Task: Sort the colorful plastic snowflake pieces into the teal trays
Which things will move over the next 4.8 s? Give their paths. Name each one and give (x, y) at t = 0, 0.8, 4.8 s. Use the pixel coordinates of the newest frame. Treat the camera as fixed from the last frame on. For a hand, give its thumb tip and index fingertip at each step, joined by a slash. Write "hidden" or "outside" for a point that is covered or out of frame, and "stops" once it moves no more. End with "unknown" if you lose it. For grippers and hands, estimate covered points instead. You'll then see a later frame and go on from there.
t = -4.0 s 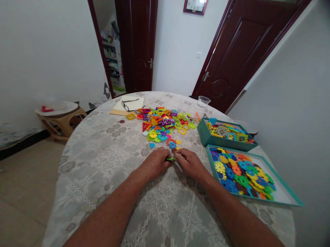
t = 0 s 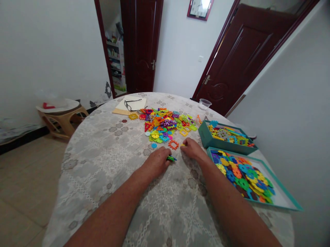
left hand: (169, 162)/(171, 159) (168, 155)/(173, 146) (163, 137)/(156, 137)
right hand: (183, 147)/(183, 146) (170, 159)/(168, 153) unknown

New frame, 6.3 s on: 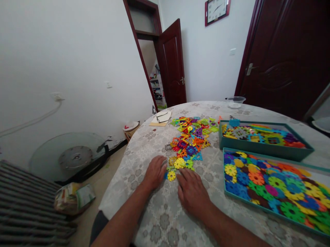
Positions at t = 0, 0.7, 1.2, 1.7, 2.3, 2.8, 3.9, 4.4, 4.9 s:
yellow snowflake piece: (172, 176) (171, 166) (172, 160) stops
left hand: (165, 167)/(167, 159) (174, 172)/(172, 159) (159, 145)/(160, 140) (158, 133)/(157, 130) (172, 154)/(174, 147) (175, 162)/(179, 152) (164, 163)/(171, 159) (168, 163)/(171, 159) (169, 164)/(172, 158)

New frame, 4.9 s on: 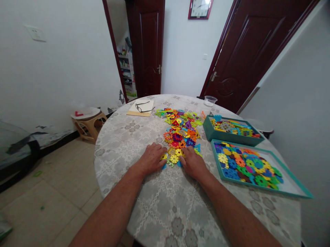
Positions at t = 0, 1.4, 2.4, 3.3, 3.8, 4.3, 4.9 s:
yellow snowflake piece: (174, 158) (175, 160) (179, 159) (180, 159) (179, 159) (179, 156) (192, 154)
yellow snowflake piece: (178, 152) hidden hidden hidden hidden (183, 155) (190, 155)
gray toothed ring: hidden hidden hidden (162, 148) hidden hidden (152, 148)
left hand: (166, 161)/(168, 154) (163, 152)/(168, 147) (164, 152)/(165, 149) (161, 153)/(164, 150) (160, 153)/(163, 152) (166, 148)/(166, 148) (186, 156)/(190, 159)
right hand: (181, 157)/(182, 153) (176, 164)/(176, 163) (178, 163)/(180, 164) (179, 163)/(181, 165) (180, 164)/(181, 165) (180, 156)/(181, 156) (192, 147)/(186, 154)

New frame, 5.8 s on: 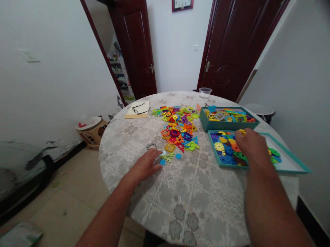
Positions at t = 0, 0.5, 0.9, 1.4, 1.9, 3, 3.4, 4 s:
small blue disc: (162, 162) (163, 160) (164, 159) (162, 156) (165, 156) (171, 157) (171, 156) (179, 149)
left hand: (160, 165)/(164, 154) (163, 164)/(166, 153) (163, 164)/(165, 152) (161, 160)/(165, 156) (164, 160)/(169, 157) (170, 159)/(172, 157) (171, 158)/(171, 157) (176, 150)/(175, 152)
right hand: (237, 132)/(239, 136) (202, 139)/(200, 137) (179, 158)/(179, 156) (180, 162)/(176, 160) (180, 160)/(177, 160) (177, 162)/(178, 160) (179, 163)/(179, 160) (179, 150)/(181, 152)

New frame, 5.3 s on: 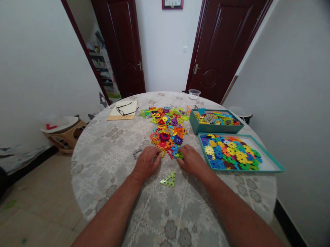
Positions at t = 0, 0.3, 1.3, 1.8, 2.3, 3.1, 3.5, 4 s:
blue snowflake piece: (176, 151) (169, 164) (163, 171) stops
lime spiky piece: (179, 155) (176, 164) (173, 160) (166, 150) (164, 150) (164, 148) (164, 146) (190, 124)
left hand: (160, 156)/(162, 153) (164, 161)/(167, 157) (165, 161)/(171, 155) (159, 153)/(163, 148) (159, 151)/(160, 150) (161, 150)/(161, 154) (161, 148)/(161, 153) (158, 145)/(158, 150)
right hand: (179, 160)/(178, 154) (177, 170)/(174, 162) (175, 164)/(174, 159) (176, 154)/(176, 149) (176, 151)/(177, 148) (172, 157)/(172, 154) (171, 163)/(164, 155) (190, 136)/(188, 129)

